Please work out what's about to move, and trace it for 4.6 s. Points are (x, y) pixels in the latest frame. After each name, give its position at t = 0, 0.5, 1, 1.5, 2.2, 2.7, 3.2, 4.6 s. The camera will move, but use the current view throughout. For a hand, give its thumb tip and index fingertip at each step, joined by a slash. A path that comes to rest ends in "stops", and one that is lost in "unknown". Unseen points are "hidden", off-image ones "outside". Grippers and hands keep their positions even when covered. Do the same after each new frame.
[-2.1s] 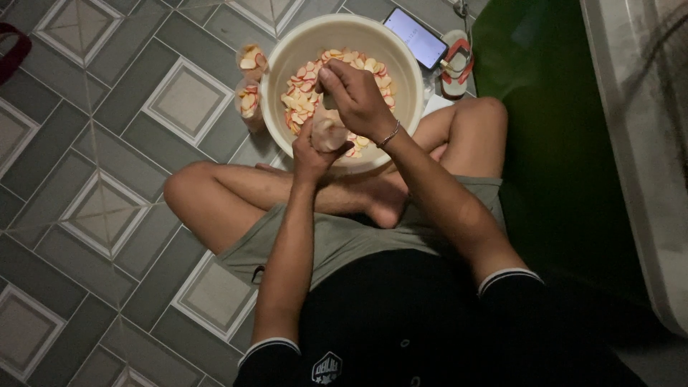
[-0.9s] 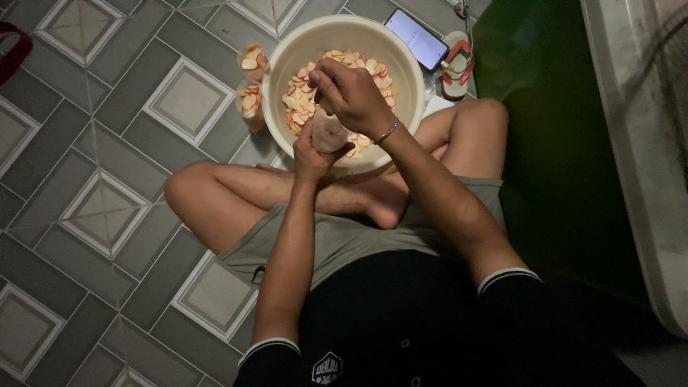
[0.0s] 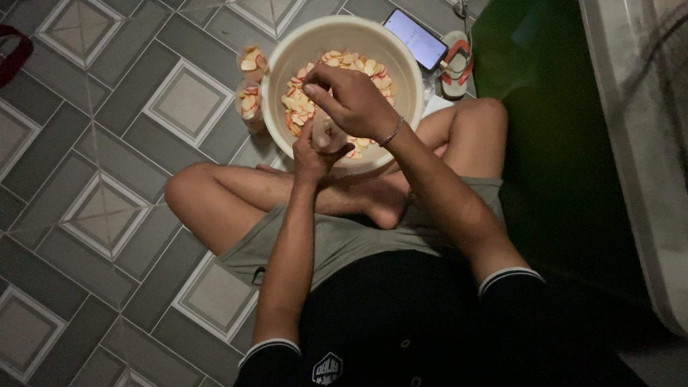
clear plastic bag of red-edged chips: (328, 131) (310, 125) (307, 126) (310, 127) (324, 110) (351, 99) (353, 104) (351, 108)
left hand: (349, 149)/(325, 120) (334, 140)/(309, 119) (338, 139)/(310, 123) (338, 138)/(311, 123) (355, 126)/(324, 107) (362, 122)/(340, 102) (367, 131)/(337, 104) (366, 132)/(338, 107)
right hand: (311, 90)/(309, 90) (343, 97)/(352, 93) (339, 135)/(333, 125) (337, 145)/(330, 135) (370, 96)/(372, 85) (318, 172)/(315, 136) (313, 179)/(309, 150) (317, 182)/(313, 164)

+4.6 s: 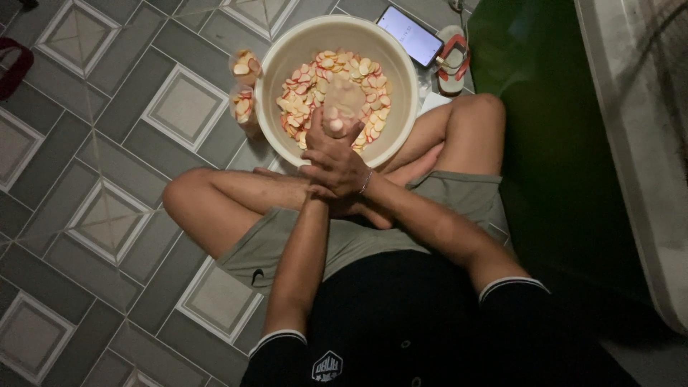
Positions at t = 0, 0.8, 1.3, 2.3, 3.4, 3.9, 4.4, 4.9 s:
clear plastic bag of red-edged chips: (341, 108) (335, 107) (330, 109) (298, 117) (302, 116) (305, 120) (309, 118) (312, 119)
left hand: (357, 132)/(328, 107) (354, 131)/(314, 111) (354, 129)/(314, 111) (324, 130)/(300, 112) (326, 132)/(306, 117) (332, 134)/(306, 115) (333, 133)/(311, 114) (339, 135)/(315, 116)
right hand: (307, 186)/(303, 167) (306, 190)/(295, 167) (304, 182)/(299, 161) (353, 98)/(352, 69) (376, 69)/(372, 81) (363, 84)/(358, 93) (365, 82)/(366, 95) (368, 81)/(365, 95)

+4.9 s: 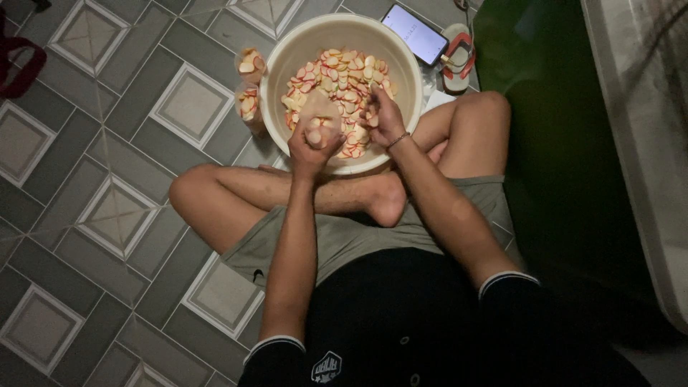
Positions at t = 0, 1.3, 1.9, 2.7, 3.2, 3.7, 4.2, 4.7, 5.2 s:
clear plastic bag of red-edged chips: (319, 123) (327, 127) (328, 128) (330, 125) (316, 121) (304, 123) (327, 122) stops
left hand: (345, 138)/(322, 120) (349, 140)/(327, 123) (349, 139)/(328, 124) (349, 142)/(324, 117) (341, 139)/(318, 116) (337, 138)/(303, 118) (350, 140)/(325, 117) stops
right hand: (374, 85)/(371, 100) (336, 100)/(332, 100) (335, 95)/(327, 95) (332, 89)/(333, 94) (366, 59)/(358, 77) (374, 98)/(370, 99) (375, 84)/(361, 87) (337, 99)/(323, 99) (335, 94)/(328, 104)

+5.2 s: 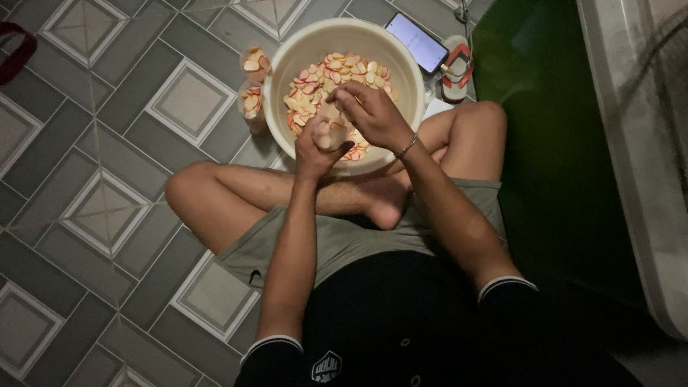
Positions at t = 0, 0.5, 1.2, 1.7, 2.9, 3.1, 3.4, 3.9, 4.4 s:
right hand: (341, 95)/(334, 105) (338, 93)/(341, 89) (339, 91)/(342, 86) (337, 90)/(337, 84) (337, 89)/(326, 91) (337, 88)/(324, 89) (335, 91)/(322, 91) (329, 97)/(324, 93) (337, 96)/(319, 85)

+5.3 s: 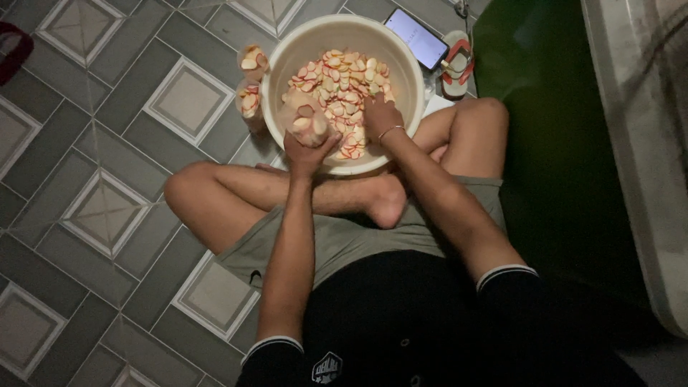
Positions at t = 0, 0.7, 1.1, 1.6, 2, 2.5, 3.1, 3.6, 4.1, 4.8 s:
right hand: (364, 120)/(371, 106) (366, 120)/(364, 110) (365, 122)/(364, 113) (357, 111)/(357, 100) (363, 105)/(354, 100) (366, 96)/(362, 108) (367, 96)/(364, 110) (368, 103)/(358, 95) (373, 89)/(360, 92) (336, 106)/(311, 93)

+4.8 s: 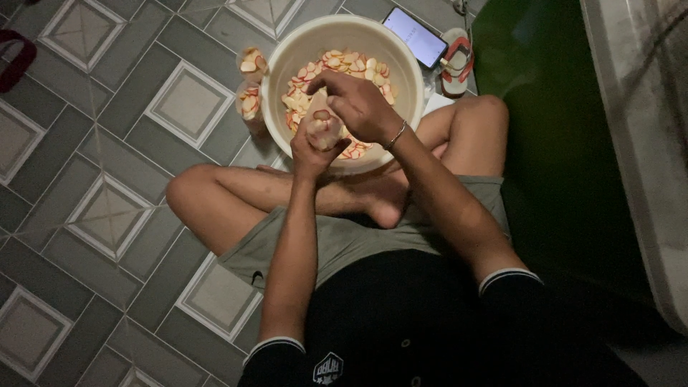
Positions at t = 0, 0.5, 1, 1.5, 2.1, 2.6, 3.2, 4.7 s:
clear plastic bag of red-edged chips: (323, 124) (321, 123) (321, 123) (322, 124) (318, 122) (317, 121) (317, 121) (319, 110)
left hand: (346, 143)/(323, 119) (345, 141)/(318, 118) (347, 140)/(319, 118) (348, 143)/(320, 117) (345, 141)/(318, 119) (345, 140)/(317, 117) (342, 141)/(315, 118) (344, 129)/(316, 109)
right hand: (338, 105)/(313, 92) (355, 83)/(340, 79) (357, 142)/(355, 121) (357, 143)/(355, 131) (363, 140)/(363, 128) (347, 143)/(348, 137) (345, 147)/(342, 137) (357, 88)/(360, 97)

